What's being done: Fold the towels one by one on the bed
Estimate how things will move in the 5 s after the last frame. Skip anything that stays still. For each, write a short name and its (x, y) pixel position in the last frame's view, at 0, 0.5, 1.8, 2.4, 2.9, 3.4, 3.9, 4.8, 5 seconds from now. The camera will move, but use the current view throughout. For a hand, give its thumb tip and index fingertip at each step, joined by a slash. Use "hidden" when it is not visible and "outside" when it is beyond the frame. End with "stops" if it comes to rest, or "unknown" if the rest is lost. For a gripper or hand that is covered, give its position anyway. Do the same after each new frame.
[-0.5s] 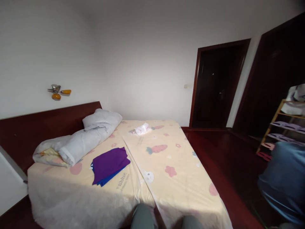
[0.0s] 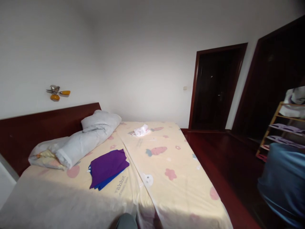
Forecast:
blue towel with green trim: hidden hidden (171, 164) (172, 169) (171, 168) (172, 170) stops

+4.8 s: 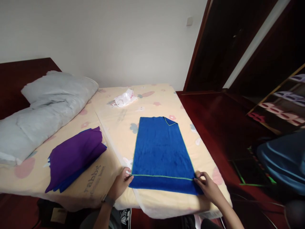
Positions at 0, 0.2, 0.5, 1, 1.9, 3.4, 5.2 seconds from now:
left hand: (132, 177)/(132, 176) (126, 185)/(133, 179) (128, 184)/(134, 175) (131, 181)/(137, 178) (135, 175)/(136, 175) (134, 172)/(131, 177) (137, 178)/(134, 182)
right hand: (195, 179)/(198, 180) (198, 180)/(197, 183) (199, 194)/(193, 179) (198, 189)/(192, 177) (196, 177)/(194, 175) (192, 171)/(196, 174) (187, 157)/(187, 157)

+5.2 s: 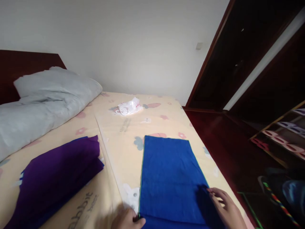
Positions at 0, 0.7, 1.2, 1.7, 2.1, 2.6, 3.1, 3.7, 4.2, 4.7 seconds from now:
blue towel with green trim: (174, 184) (178, 187) (183, 191) (184, 189) (181, 181) (179, 180) (178, 180) (177, 182) stops
left hand: (142, 219)/(136, 225) (143, 216)/outside (142, 218)/(143, 215) (145, 228)/(146, 211) (146, 207)/(143, 215) (145, 202)/(143, 207) (142, 202)/(139, 213) (139, 206)/(139, 204) (140, 202)/(138, 199) (143, 199)/(141, 207)
right hand: (210, 195)/(207, 193) (222, 226)/(222, 218) outside outside/(225, 222) (236, 222)/(228, 218) (228, 209)/(226, 217) (223, 208)/(223, 217) (218, 211)/(220, 212) (220, 208)/(221, 209) (218, 205)/(218, 206)

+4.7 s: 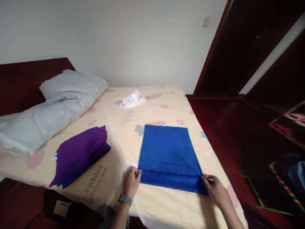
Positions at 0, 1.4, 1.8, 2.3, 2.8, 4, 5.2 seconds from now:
blue towel with green trim: (170, 159) (169, 153) (169, 153) (168, 156) (168, 163) (169, 162) (170, 160)
left hand: (139, 169)/(138, 174) (135, 167)/(137, 167) (139, 165)/(138, 163) (135, 166)/(135, 163) (132, 173)/(137, 173) (135, 175)/(141, 171) (139, 165)/(138, 171)
right hand: (202, 175)/(204, 177) (209, 178)/(207, 177) (205, 175)/(205, 176) (203, 174)/(203, 175) (206, 181)/(207, 182) (205, 196)/(199, 185) (209, 180)/(206, 175)

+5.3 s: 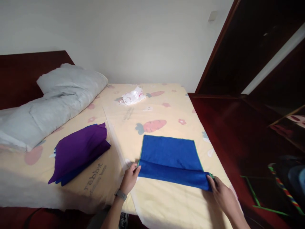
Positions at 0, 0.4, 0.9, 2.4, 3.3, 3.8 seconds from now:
blue towel with green trim: (171, 162) (171, 162) (171, 162) (171, 163) (170, 168) (170, 164)
left hand: (140, 166)/(139, 170) (141, 168)/(137, 175) (139, 170)/(137, 171) (142, 165)/(140, 171) (138, 173)/(141, 166) (140, 166)/(141, 164)
right hand: (212, 186)/(206, 177) (206, 176)/(208, 188) (206, 180)/(209, 176) (205, 175)/(207, 177) (205, 187)/(205, 178) (204, 180)/(203, 177)

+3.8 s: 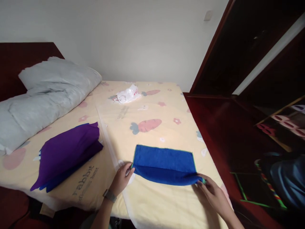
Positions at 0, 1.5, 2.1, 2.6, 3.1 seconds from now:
blue towel with green trim: (165, 165) (165, 167) (166, 160) (165, 157) (167, 160)
left hand: (133, 168)/(135, 166) (134, 173)/(140, 165) (136, 153)/(136, 152) (138, 150)/(134, 158) (138, 151)/(133, 151)
right hand: (198, 181)/(197, 178) (198, 187)/(193, 174) (195, 164)/(195, 162) (191, 157)/(196, 160) (196, 165)/(198, 165)

